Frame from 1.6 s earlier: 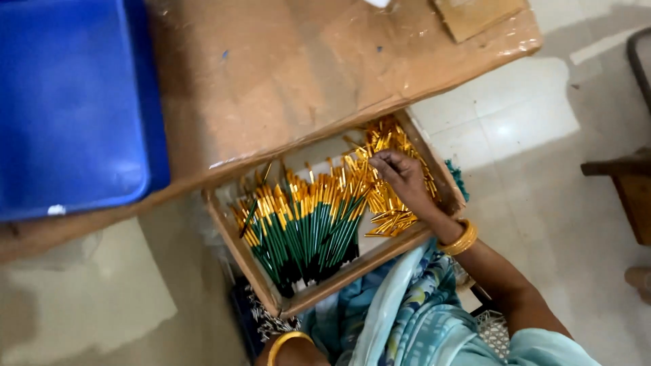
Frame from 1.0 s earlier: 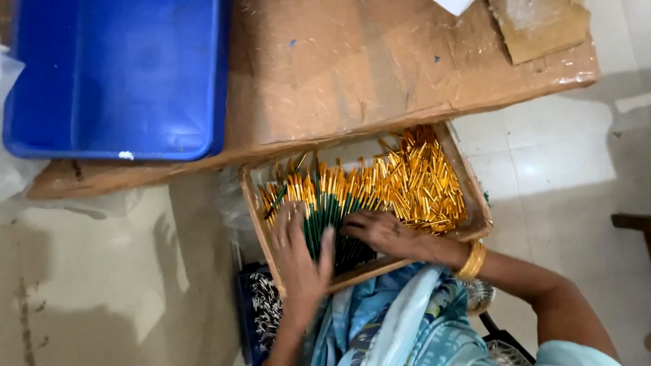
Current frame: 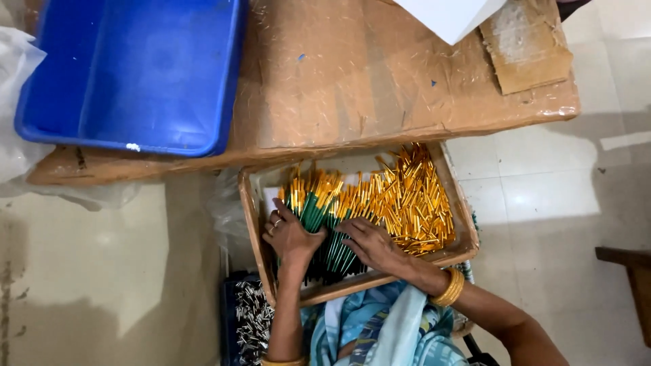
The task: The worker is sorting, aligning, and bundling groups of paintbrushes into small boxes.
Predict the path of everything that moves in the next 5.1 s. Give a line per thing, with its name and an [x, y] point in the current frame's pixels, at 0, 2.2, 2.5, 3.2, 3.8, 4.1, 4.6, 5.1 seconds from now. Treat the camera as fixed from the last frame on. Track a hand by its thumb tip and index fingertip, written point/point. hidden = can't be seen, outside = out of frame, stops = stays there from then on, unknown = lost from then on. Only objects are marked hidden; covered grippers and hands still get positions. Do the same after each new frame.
large bundle of green paintbrushes: [310, 203] [336, 230] [336, 228] [341, 224] [336, 216] [360, 118] outside outside
right hand: [345, 244]/[338, 229] [344, 265]/[344, 216] [358, 274]/[360, 217] [338, 272]/[338, 246] [335, 258]/[361, 200] [359, 149]/[355, 112] [343, 50]/outside [355, 57]/[375, 7]

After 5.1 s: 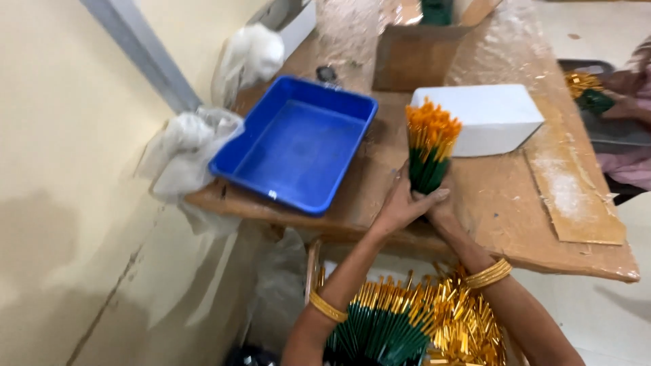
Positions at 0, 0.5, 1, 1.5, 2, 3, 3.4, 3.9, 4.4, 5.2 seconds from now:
large bundle of green paintbrushes: [431, 148] [328, 116] [276, 171] [274, 165] stops
medium bundle of green paintbrushes: [371, 323] [371, 323] [371, 323] [371, 323] [355, 295] [351, 274] [390, 332] [402, 323] [415, 313] [272, 119]
left hand: [445, 192]/[427, 157] [349, 197]/[302, 173] [333, 212]/[293, 190] [348, 326]/[311, 295] [365, 309]/[323, 279] [353, 303]/[338, 267] [408, 361]/[410, 335] unknown
right hand: [410, 186]/[430, 159] [345, 162]/[350, 111] [296, 188]/[290, 158] [367, 310]/[363, 297] [375, 338]/[364, 317] [410, 341]/[404, 333] [400, 260]/[379, 252] outside/[390, 354] [397, 358]/[386, 329] [285, 139]/[279, 97]

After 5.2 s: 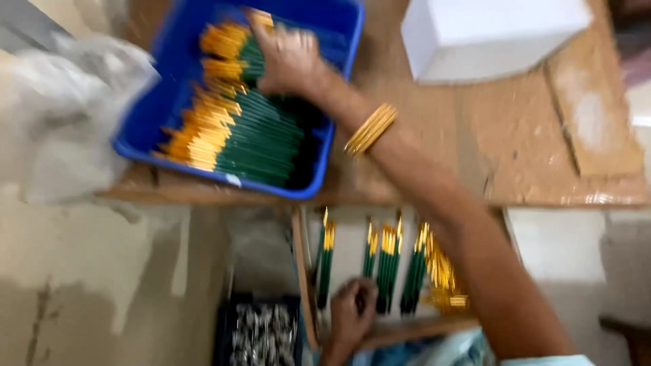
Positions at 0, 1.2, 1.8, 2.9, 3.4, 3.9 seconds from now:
small bundle of green paintbrushes: [387, 262] [378, 251] [370, 250] [391, 257] [397, 267] [399, 267]
left hand: [372, 291]/[371, 284] [426, 273]/[383, 229] [386, 274]/[370, 227] [413, 273]/[413, 252] [414, 265]/[418, 262] [407, 277]/[405, 270]
right hand: [268, 81]/[253, 19] [368, 203]/[361, 191] [432, 224]/[418, 217] [420, 210]/[415, 216] [421, 261]/[415, 247] [418, 275]/[416, 269]

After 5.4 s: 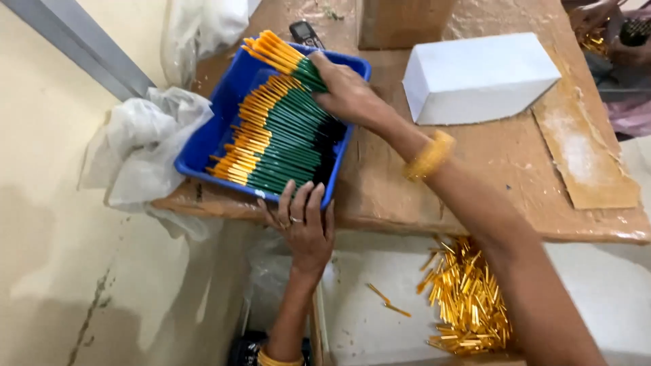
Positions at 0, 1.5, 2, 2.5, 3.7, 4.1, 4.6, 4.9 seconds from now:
open brown cardboard box: [405, 22] [405, 22] [405, 22] [405, 22] outside outside outside outside
right hand: [316, 97]/[312, 61] [444, 295]/[450, 289] [435, 282]/[438, 268] [430, 221]/[432, 213] [417, 205]/[403, 188] [416, 204]/[405, 188] [419, 207]/[407, 190] [417, 209]/[406, 191]

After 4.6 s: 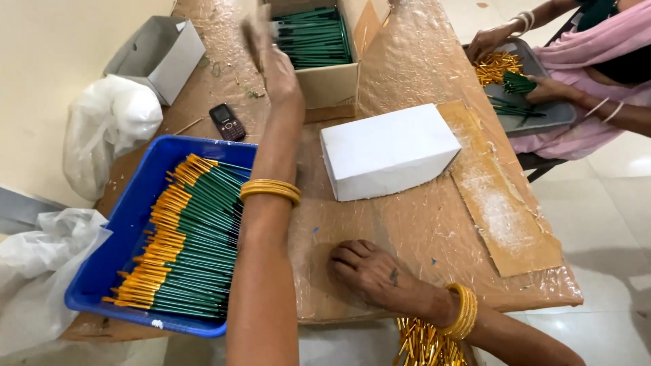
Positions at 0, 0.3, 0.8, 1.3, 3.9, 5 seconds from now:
open brown cardboard box: [310, 53] [307, 54] [307, 59] [302, 68] [308, 69] [300, 113]
left hand: [264, 71]/[258, 36] [255, 84]/[262, 76] [277, 104]/[278, 100] [271, 110]/[273, 102] [274, 113]/[277, 97] [430, 283]/[418, 256]
right hand: [350, 280]/[335, 264] [349, 282]/[334, 266] [345, 97]/[324, 73] [320, 82]/[303, 25] unknown

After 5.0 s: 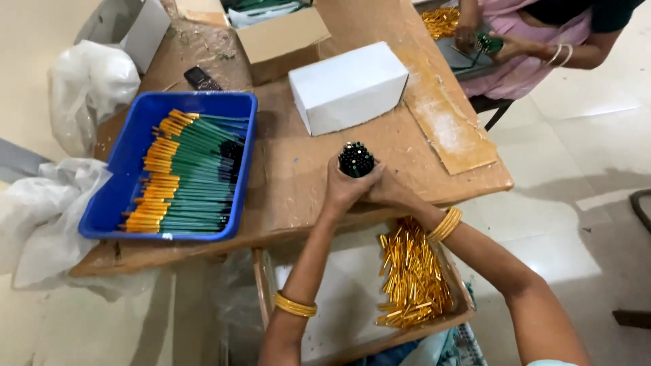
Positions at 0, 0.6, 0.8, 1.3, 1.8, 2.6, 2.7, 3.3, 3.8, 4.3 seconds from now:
bundle of bare green brush handles: [356, 161] [369, 315] [379, 335] [386, 343] [351, 293] [354, 293] [354, 293] [354, 295] [362, 294] [359, 298]
left hand: [385, 176]/[378, 159] [377, 324]/[383, 300] [399, 350]/[398, 334] outside/[408, 360] [370, 302]/[365, 287] [367, 300]/[366, 289] [370, 298]/[367, 290] [369, 299]/[365, 288] [376, 307]/[371, 293] [365, 303]/[362, 293]
right hand: [353, 194]/[351, 172] [367, 315]/[354, 294] [369, 292]/[352, 291] [377, 344]/[378, 342] [380, 292]/[368, 288] [386, 318]/[369, 306] [384, 332]/[361, 315] [384, 316]/[368, 310] [372, 294]/[375, 282] [370, 294]/[375, 301]

